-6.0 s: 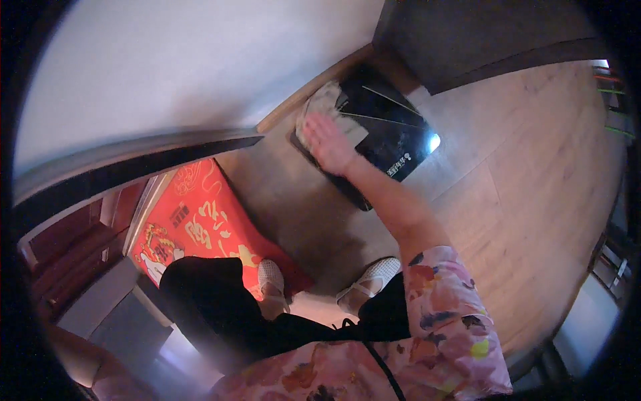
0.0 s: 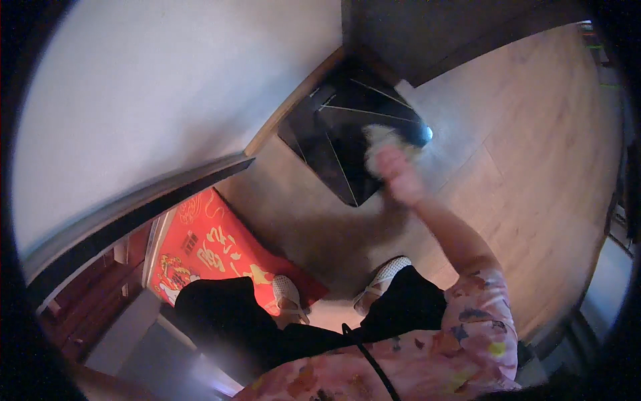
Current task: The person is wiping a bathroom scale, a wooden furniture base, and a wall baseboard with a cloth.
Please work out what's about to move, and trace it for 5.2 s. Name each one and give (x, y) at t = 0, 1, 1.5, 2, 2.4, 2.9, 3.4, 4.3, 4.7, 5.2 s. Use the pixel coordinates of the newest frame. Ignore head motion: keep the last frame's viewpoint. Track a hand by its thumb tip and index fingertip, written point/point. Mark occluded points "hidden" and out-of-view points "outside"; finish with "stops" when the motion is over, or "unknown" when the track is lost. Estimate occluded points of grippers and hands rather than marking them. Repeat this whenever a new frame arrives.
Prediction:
beige cleaning cloth: (387, 148) (394, 123) (365, 215) (580, 319) hidden hidden hidden hidden hidden hidden
right hand: (387, 168)/(379, 149) (382, 142)/(378, 122) (368, 210)/(363, 205) (579, 333)/(583, 312) unknown

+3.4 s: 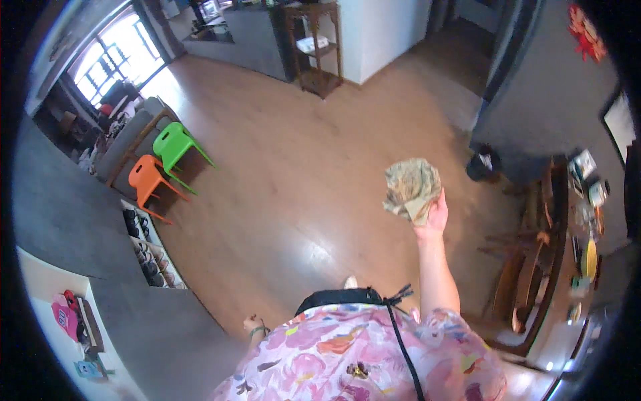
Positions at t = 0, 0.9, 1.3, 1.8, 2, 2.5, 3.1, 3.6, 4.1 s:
beige cleaning cloth: (412, 188) (438, 103) (403, 55) (349, 6) outside (306, 8) (289, 5) hidden hidden
left hand: (258, 319)/(255, 316) (299, 148)/(298, 146) (310, 125)/(304, 125) (307, 60)/(297, 64) (318, 31)/(303, 33) (318, 27)/(304, 28) (322, 28)/(310, 26) stops
right hand: (440, 187)/(426, 172) (446, 96)/(444, 93) (408, 48)/(403, 47) outside/(348, 1) outside (307, 13)/(302, 11) (289, 10)/(286, 8) (337, 7)/(333, 6) (335, 8)/(332, 6)

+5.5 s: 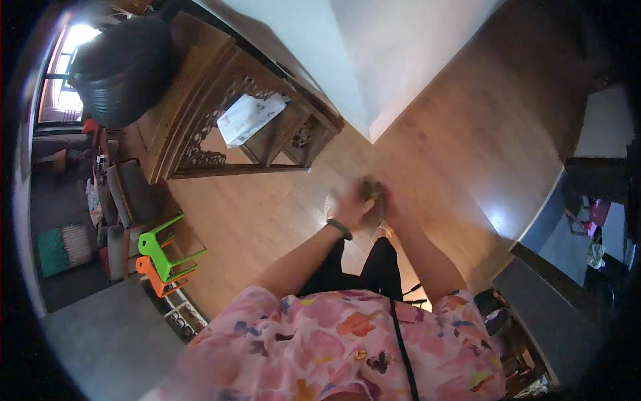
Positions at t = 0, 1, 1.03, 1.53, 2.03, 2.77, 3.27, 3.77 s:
beige cleaning cloth: (372, 198) (326, 116) (329, 116) (354, 120) (388, 149) (376, 163) (372, 163) (366, 156)
left hand: (368, 204)/(360, 182) (336, 111)/(335, 109) (334, 110)/(333, 108) (360, 122)/(352, 119) (391, 152)/(390, 148) (369, 181)/(373, 172) (346, 133)/(338, 124) (361, 152)/(362, 141)
right hand: (382, 180)/(371, 180) (370, 138)/(391, 107) (367, 138)/(386, 107) (373, 128)/(399, 103) (402, 142)/(408, 128) (378, 154)/(377, 155) (376, 165)/(377, 163) (373, 151)/(367, 150)

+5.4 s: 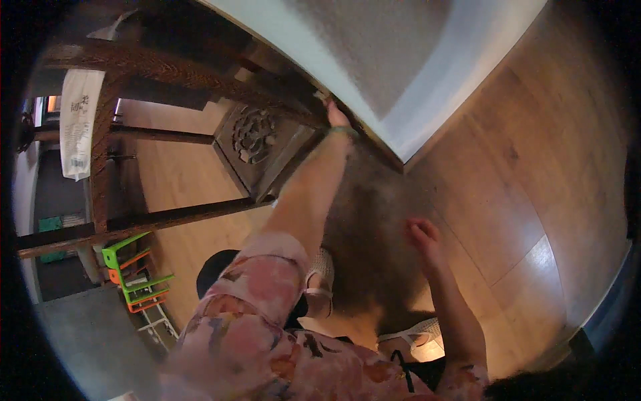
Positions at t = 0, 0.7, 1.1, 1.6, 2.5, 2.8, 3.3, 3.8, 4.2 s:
beige cleaning cloth: (324, 97) (362, 126) (388, 165) (441, 206) (427, 214) (416, 197) (457, 121) (438, 132) (423, 146)
left hand: (332, 95)/(336, 93) (381, 133)/(375, 125) (407, 177)/(396, 170) (421, 210)/(438, 192) (429, 207)/(429, 196) (411, 214)/(402, 188) unknown
right hand: (414, 228)/(411, 223) (420, 250)/(416, 248) (454, 274)/(453, 270) (467, 218)/(454, 206) (439, 232)/(443, 212) (416, 195)/(422, 183) (448, 124)/(453, 123) (424, 145)/(429, 140) (414, 154)/(419, 145)

